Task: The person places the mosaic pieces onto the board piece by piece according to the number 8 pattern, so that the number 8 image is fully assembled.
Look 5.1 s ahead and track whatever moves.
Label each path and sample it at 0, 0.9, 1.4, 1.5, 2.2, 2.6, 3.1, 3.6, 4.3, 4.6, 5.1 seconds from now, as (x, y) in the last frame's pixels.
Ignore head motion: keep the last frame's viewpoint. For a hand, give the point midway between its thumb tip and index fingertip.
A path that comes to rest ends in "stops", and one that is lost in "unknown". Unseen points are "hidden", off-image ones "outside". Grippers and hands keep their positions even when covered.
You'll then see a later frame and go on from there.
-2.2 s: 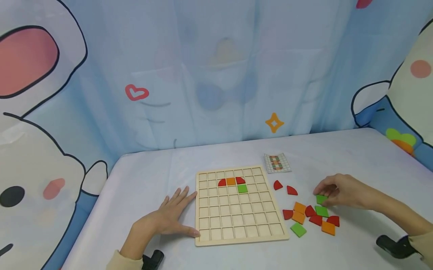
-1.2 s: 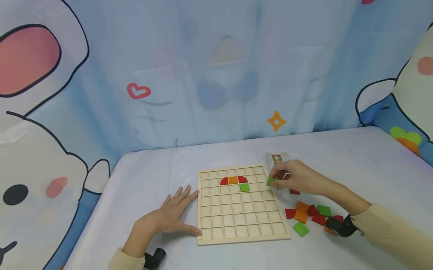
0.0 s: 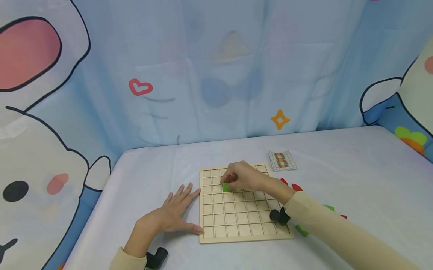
red quarter-circle tile: (283, 181) (283, 181) (283, 182) (283, 183) (283, 185) (285, 187) (287, 186) (287, 184) (286, 182) (281, 184) (256, 194)
right hand: (236, 185) (235, 188) (240, 184) (247, 180) (291, 186) (293, 188) (294, 190) (291, 188) (293, 182) (288, 183) (268, 190)

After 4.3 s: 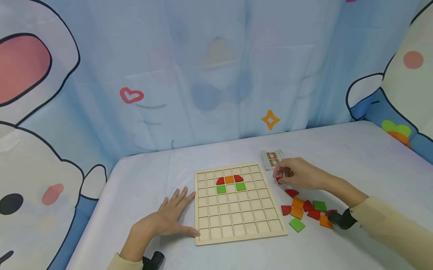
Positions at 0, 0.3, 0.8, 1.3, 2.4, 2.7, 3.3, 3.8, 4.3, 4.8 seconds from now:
red quarter-circle tile: (279, 180) (274, 182) (250, 193) (241, 194) stops
red quarter-circle tile: (292, 193) (292, 193) (292, 193) (292, 193) (292, 193) (292, 193) (292, 193) (289, 193) (287, 192) (269, 192)
right hand: (285, 180) (281, 181) (261, 188) (252, 191) (253, 192) (270, 189) (300, 193) (297, 193) (294, 196) (278, 194)

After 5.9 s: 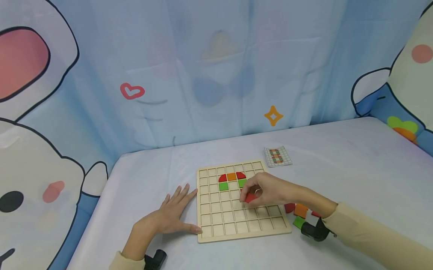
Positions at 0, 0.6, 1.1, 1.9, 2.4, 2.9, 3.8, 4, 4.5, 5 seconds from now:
red quarter-circle tile: (250, 198) (249, 203) (241, 203) (226, 195) (222, 200) (221, 198) (223, 193) stops
right hand: (256, 204) (259, 201) (252, 202) (239, 192) (237, 194) (232, 199) (234, 194) (234, 194) (261, 191) (306, 199)

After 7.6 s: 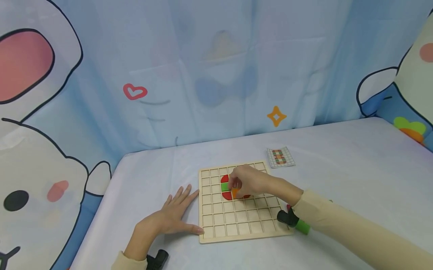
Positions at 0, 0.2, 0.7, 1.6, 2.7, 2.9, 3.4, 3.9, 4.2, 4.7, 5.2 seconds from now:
orange square tile: (303, 215) (303, 215) (303, 215) (303, 215) (303, 215) (303, 215) (303, 216) (302, 215) (302, 215) (301, 215) (267, 206)
right hand: (245, 193) (245, 193) (245, 193) (246, 194) (294, 216) (304, 220) (309, 218) (308, 213) (308, 214) (305, 219) (272, 209)

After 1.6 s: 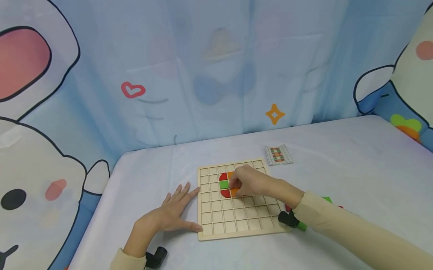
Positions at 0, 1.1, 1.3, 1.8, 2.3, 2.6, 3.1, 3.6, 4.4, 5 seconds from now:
orange square tile: (301, 213) (301, 213) (301, 213) (301, 213) (300, 212) (300, 212) (299, 212) (265, 204) (238, 201) (237, 202)
right hand: (245, 192) (292, 213) (302, 217) (307, 215) (306, 210) (306, 211) (302, 216) (270, 206) (248, 200) (246, 202)

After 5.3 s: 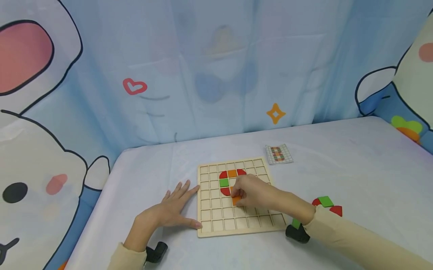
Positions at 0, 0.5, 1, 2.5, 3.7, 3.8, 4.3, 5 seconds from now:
red quarter-circle tile: hidden hidden (288, 205) (285, 199) (253, 196) (254, 196) (250, 199) (251, 199)
right hand: (245, 200) (268, 197) (294, 206) (291, 202) (258, 194) (258, 195) stops

